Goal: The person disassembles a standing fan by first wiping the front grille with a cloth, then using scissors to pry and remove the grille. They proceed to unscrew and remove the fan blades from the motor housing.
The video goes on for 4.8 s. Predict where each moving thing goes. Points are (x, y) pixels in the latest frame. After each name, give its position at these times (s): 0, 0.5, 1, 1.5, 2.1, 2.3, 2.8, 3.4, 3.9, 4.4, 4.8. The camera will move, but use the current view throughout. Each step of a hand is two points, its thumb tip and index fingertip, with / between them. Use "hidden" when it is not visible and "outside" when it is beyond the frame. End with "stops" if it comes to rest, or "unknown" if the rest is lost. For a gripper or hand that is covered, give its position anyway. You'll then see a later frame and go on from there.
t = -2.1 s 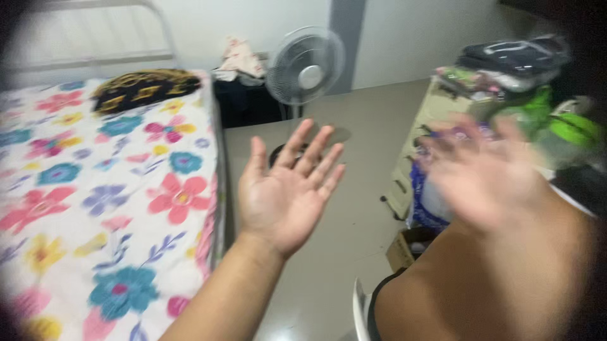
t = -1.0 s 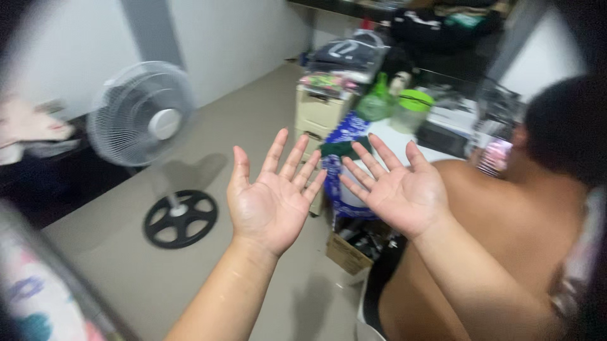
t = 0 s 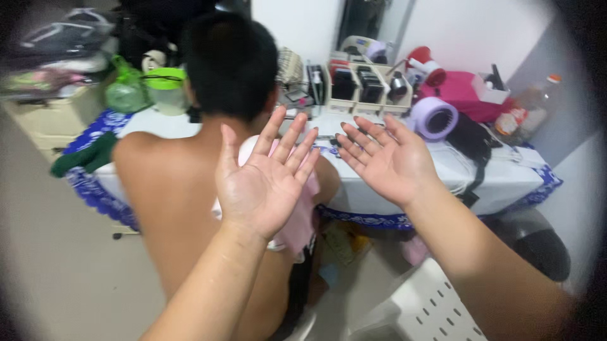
small clear bottle with pink cap: hidden hidden (325, 117) (334, 115) outside hidden hidden outside outside outside outside
left hand: (221, 126)/(283, 107) (302, 72)/(341, 61) (307, 69)/(339, 62) (309, 112)/(335, 81) unknown
right hand: (388, 116)/(360, 119) (352, 98)/(346, 103) (323, 106)/(320, 86) (334, 97)/(332, 95) unknown

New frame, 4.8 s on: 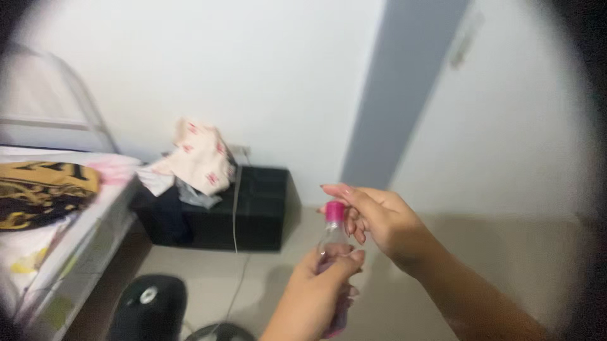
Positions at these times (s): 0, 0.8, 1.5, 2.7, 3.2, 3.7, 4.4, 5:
small clear bottle with pink cap: (334, 263) (257, 116) (218, 81) (201, 116) (191, 113) (183, 105) (225, 196) (169, 185)
white power cord with plug: (236, 194) (236, 194) (250, 155) (260, 192) (255, 196) (235, 211) (24, 213) (209, 254)
left hand: (359, 256)/(355, 256) (269, 102)/(263, 107) (225, 73)/(222, 80) (207, 108)/(206, 116) (199, 106)/(191, 114) (193, 98)/(186, 103) (234, 180)/(223, 180) (181, 169)/(170, 173)
right hand: (346, 186)/(325, 195) (278, 110)/(280, 118) (254, 137)/(255, 136) (251, 163)/(253, 164) (242, 168)/(245, 171) (224, 164)/(229, 168) (16, 108)/(15, 120) (113, 186)/(126, 196)

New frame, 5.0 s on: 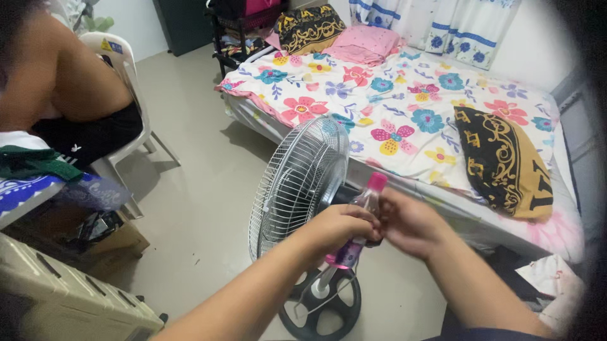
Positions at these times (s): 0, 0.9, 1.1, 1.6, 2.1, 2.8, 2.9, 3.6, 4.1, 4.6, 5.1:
small clear bottle with pink cap: (358, 223) (182, 109) (183, 117) (234, 125) (245, 130) (242, 121) (230, 110) (34, 252) outside outside hidden
dark green cloth: (38, 164) (38, 164) (38, 164) (38, 164) (38, 164) (38, 164) (38, 164) (38, 164) (38, 164) outside (19, 247)
standing fan with white grille and black base: (299, 189) (282, 183) (269, 176) (273, 184) (303, 198) (317, 210) (311, 212) (335, 285) stops
white power cord with plug: (353, 275) (366, 213) (356, 207) stops
left hand: (372, 233)/(379, 227) (188, 91)/(209, 97) (188, 106)/(209, 109) (236, 152)/(243, 109) (231, 145)/(250, 114) (229, 126)/(250, 104) (212, 104)/(240, 101) (14, 223)/(50, 231) outside outside/(7, 230) (78, 205)/(96, 212)
right hand: (381, 188)/(369, 196) (309, 177)/(310, 189) (238, 195)/(254, 208) (233, 186)/(243, 204) (244, 182)/(245, 193) (237, 172)/(234, 190) (227, 176)/(231, 194) (51, 222)/(43, 244) outside outside (8, 320)/(16, 322)

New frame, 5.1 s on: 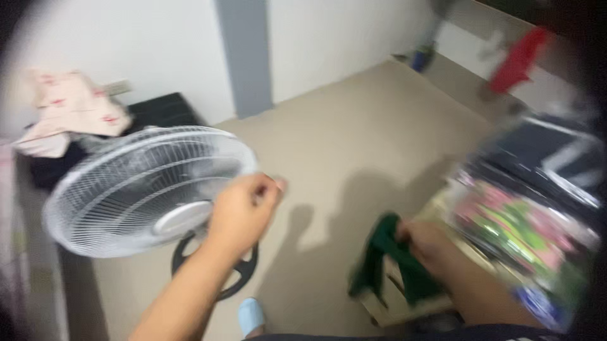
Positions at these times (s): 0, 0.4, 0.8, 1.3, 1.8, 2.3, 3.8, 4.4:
dark green cloth: (391, 260) (256, 138) (220, 148) (236, 139) (237, 133) (238, 131) (254, 133) (205, 129)
standing fan with white grille and black base: (152, 191) (185, 207) (187, 218) (200, 209) (201, 212) (195, 211) (186, 222) (214, 212)
left hand: (280, 186)/(273, 189) (182, 159)/(170, 141) (196, 160)/(163, 145) (213, 142)/(178, 125) (218, 134)/(185, 124) (225, 134)/(187, 122) (223, 136)/(206, 131) (14, 229)/(14, 228)
right hand: (401, 233)/(397, 235) (236, 152)/(246, 146) (228, 172)/(234, 169) (237, 159)/(237, 164) (243, 153)/(243, 146) (238, 150)/(239, 153) (255, 132)/(250, 139) (157, 119)/(173, 126)

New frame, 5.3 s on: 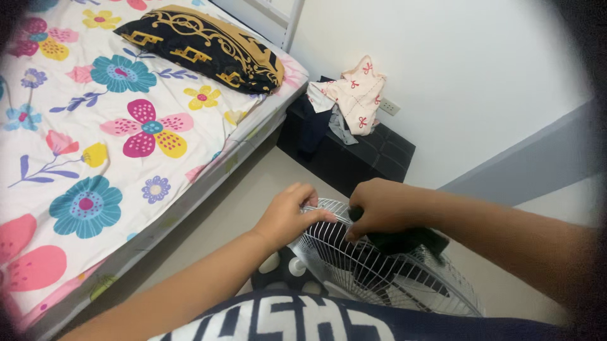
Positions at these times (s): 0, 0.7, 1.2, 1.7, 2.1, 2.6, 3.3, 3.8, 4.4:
dark green cloth: (403, 239) (454, 241) outside outside outside outside outside outside (452, 334)
standing fan with white grille and black base: (384, 265) (389, 266) (403, 273) (397, 271) (429, 257) (427, 249) (403, 221) (410, 226) (404, 218)
left hand: (335, 220)/(312, 207) (346, 221)/(339, 210) (363, 228)/(343, 216) (359, 220)/(347, 221) (446, 277)/(450, 211) (457, 220)/(418, 186) (473, 153)/(425, 146) (474, 160)/(423, 151) (372, 126)/(364, 126)
right hand: (352, 243)/(370, 230) (451, 220)/(457, 199) (522, 326)/outside outside outside (415, 303)/(393, 308) (390, 313)/(376, 303) (384, 315)/(372, 310) (491, 294)/(467, 286)

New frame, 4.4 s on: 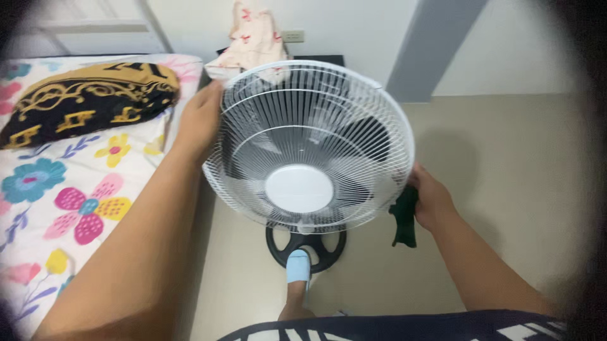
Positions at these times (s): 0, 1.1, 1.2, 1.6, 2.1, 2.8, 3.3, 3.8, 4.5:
dark green cloth: (405, 214) (396, 211) (397, 213) (420, 199) (199, 63) (208, 158) (217, 184) (217, 180) (216, 178)
standing fan with white grille and black base: (308, 147) (309, 147) (311, 148) (319, 156) (306, 160) (304, 166) (305, 162) (306, 161) (303, 157)
left hand: (218, 86)/(224, 88) (224, 188)/(230, 190) (223, 192)/(231, 194) (232, 209)/(240, 217) (241, 219)/(233, 233) (249, 221)/(235, 224) (256, 214)/(265, 230) (256, 214)/(269, 240) (255, 212)/(261, 228)
right hand: (415, 162)/(399, 166) (402, 172)/(391, 179) (402, 172)/(393, 181) (421, 155)/(431, 163) (220, 145)/(231, 116) (230, 180)/(231, 163) (228, 184)/(241, 176) (233, 177)/(245, 172) (239, 175)/(249, 168)

